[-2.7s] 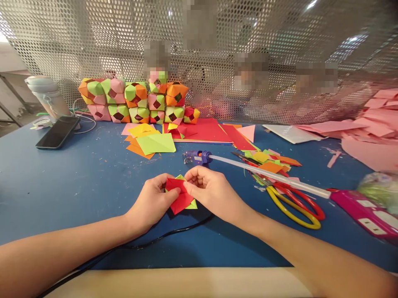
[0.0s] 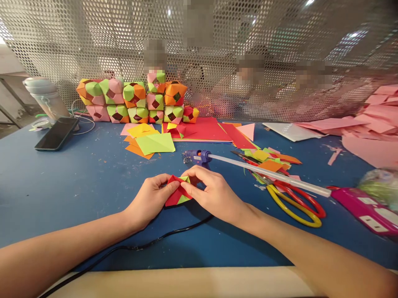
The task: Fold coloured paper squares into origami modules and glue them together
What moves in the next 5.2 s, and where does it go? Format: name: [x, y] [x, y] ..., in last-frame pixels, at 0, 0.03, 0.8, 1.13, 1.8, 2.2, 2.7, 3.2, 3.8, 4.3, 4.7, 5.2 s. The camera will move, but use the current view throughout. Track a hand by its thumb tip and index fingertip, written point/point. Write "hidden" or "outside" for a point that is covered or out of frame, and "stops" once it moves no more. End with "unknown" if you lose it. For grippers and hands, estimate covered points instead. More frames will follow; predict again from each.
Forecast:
blue hot glue gun: [200, 157] [200, 157] [200, 157] [200, 159] [197, 171] [196, 174] [195, 174] [197, 172] [198, 172] [204, 162] [205, 160] [208, 156]
red and green origami module: [178, 191] [177, 190] [172, 182] [169, 179] [167, 179] [167, 179] [167, 179] [168, 179] [168, 179] [167, 178] [168, 178] [165, 175]
left hand: [181, 181]/[181, 191] [180, 181]/[181, 191] [173, 172]/[175, 177] [169, 171]/[172, 176] [169, 170]/[168, 178] [168, 171]/[171, 176] [169, 171]/[171, 176] [169, 171]/[171, 175] [170, 171]/[172, 176] [166, 168]/[169, 174] [168, 170]/[169, 175] [166, 167]/[167, 172]
right hand: [185, 183]/[185, 183] [184, 183]/[185, 183] [211, 182]/[216, 187] [196, 169]/[198, 170] [191, 182]/[186, 177] [192, 182]/[199, 190] [193, 181]/[197, 187] [194, 180]/[199, 187] [193, 180]/[194, 184] [198, 171]/[202, 183] [196, 170]/[197, 185] [199, 165]/[199, 179]

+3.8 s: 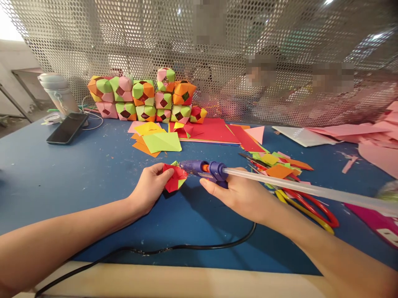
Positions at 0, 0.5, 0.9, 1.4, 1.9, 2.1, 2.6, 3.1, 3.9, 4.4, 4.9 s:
blue hot glue gun: [208, 171] [215, 161] [216, 159] [218, 155] [206, 160] stops
red and green origami module: [175, 177] [173, 175] [174, 176] [171, 173] [174, 175] [176, 178] [185, 191] [184, 192] [186, 192] [184, 192] [185, 206]
left hand: [177, 169]/[178, 174] [174, 166]/[176, 172] [176, 168]/[176, 173] [173, 165]/[173, 170] [174, 167]/[176, 172] [177, 168]/[179, 173] [186, 178]/[188, 184] [184, 177]/[185, 182] [189, 179]/[189, 185] [187, 177]/[186, 183] [182, 195]/[184, 197]
right hand: [201, 179]/[202, 184] [206, 170]/[209, 183] [205, 169]/[204, 185] [208, 164]/[206, 179] [202, 169]/[208, 174] [208, 188]/[230, 202] [191, 182]/[193, 182] [194, 183]/[189, 184] [191, 181]/[193, 181] [194, 180]/[190, 178] [191, 189]/[193, 198]

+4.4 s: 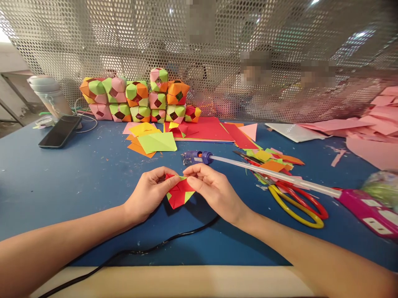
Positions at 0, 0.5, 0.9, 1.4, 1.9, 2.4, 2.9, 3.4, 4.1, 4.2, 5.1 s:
red and green origami module: [179, 192] [181, 206] [181, 190] [183, 197] [179, 188] [179, 189] [176, 184] [157, 160] [141, 150] [134, 142] [154, 150]
left hand: [181, 177]/[181, 183] [177, 195]/[179, 197] [174, 180]/[173, 185] [180, 188]/[180, 191] [181, 181]/[180, 177] [179, 176]/[184, 170] [173, 180]/[182, 173] [154, 152]/[159, 154] [141, 153]/[144, 144] [135, 147]/[137, 137] [154, 152]/[153, 143]
right hand: [188, 180]/[184, 177] [185, 188]/[188, 197] [186, 182]/[185, 185] [185, 184]/[188, 194] [188, 181]/[192, 192] [186, 181]/[190, 193] [186, 178]/[185, 182] [174, 221]/[175, 216] [176, 224]/[177, 219] stops

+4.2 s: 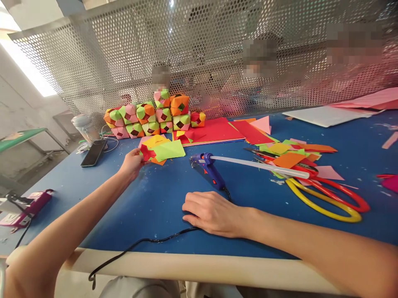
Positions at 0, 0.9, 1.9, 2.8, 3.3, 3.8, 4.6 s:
blue hot glue gun: [207, 165] [207, 165] [207, 165] [204, 162] [125, 141] [117, 152] [116, 148]
red and green origami module: [147, 153] [164, 157] [197, 145] stops
green paper square: [173, 150] [173, 150] [164, 145] [152, 173] [99, 184] [74, 170] [153, 178]
left hand: [149, 157]/[149, 149] [164, 159]/[163, 152] [171, 153]/[172, 156] [147, 185]/[153, 183] [83, 182]/[87, 178] [57, 182]/[59, 175] [137, 160]/[140, 162]
right hand: [187, 218]/[189, 215] [186, 218]/[190, 215] [187, 216]/[191, 214] [207, 170]/[208, 173] [125, 148]/[127, 152] [111, 156]/[114, 156] [164, 142]/[158, 159]

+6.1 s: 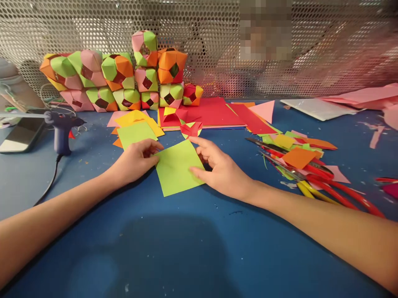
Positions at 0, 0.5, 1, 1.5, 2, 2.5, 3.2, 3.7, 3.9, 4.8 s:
green paper square: [179, 167] [182, 167] [182, 184] [182, 169] [182, 184] [178, 185] stops
left hand: [160, 156]/[164, 152] [155, 136]/[163, 141] [172, 171]/[181, 150] [164, 163]/[172, 147] [158, 171]/[172, 162] [158, 169]/[167, 162] [156, 168]/[161, 170] stops
right hand: [193, 168]/[188, 137] [205, 163]/[191, 168] [198, 156]/[188, 150] [194, 159]/[192, 157] [200, 177]/[196, 183] [193, 189]/[183, 190] [194, 194]/[186, 196] [198, 197]/[187, 197] [199, 199]/[187, 197] [199, 206]/[184, 195]

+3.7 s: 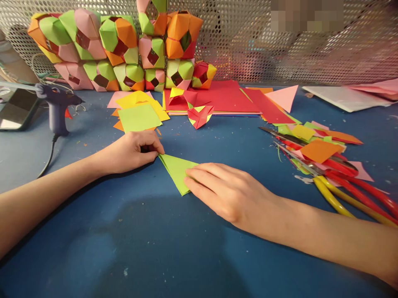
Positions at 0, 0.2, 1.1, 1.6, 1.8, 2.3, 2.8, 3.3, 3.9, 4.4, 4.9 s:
green paper square: [180, 172] [180, 172] [182, 171] [190, 166] [188, 166] [188, 165] [191, 172] [193, 173] [191, 173] [188, 169] [190, 180]
left hand: [157, 154]/[162, 156] [157, 154]/[162, 156] [156, 151]/[162, 153] [180, 180]/[188, 181] [176, 182]/[178, 184] [175, 183]/[175, 177] [177, 179]/[169, 176] [170, 182]/[179, 173] [183, 167]/[179, 158] [193, 158]/[188, 165] [197, 155]/[194, 171]
right hand: [203, 186]/[190, 186] [203, 188]/[189, 186] [203, 195]/[186, 183] [201, 197]/[186, 183] [200, 196]/[187, 185] [203, 197]/[185, 185] [236, 178]/[238, 193] [226, 170]/[202, 172] [221, 153]/[201, 153] [202, 148]/[195, 149] [200, 152]/[197, 160]

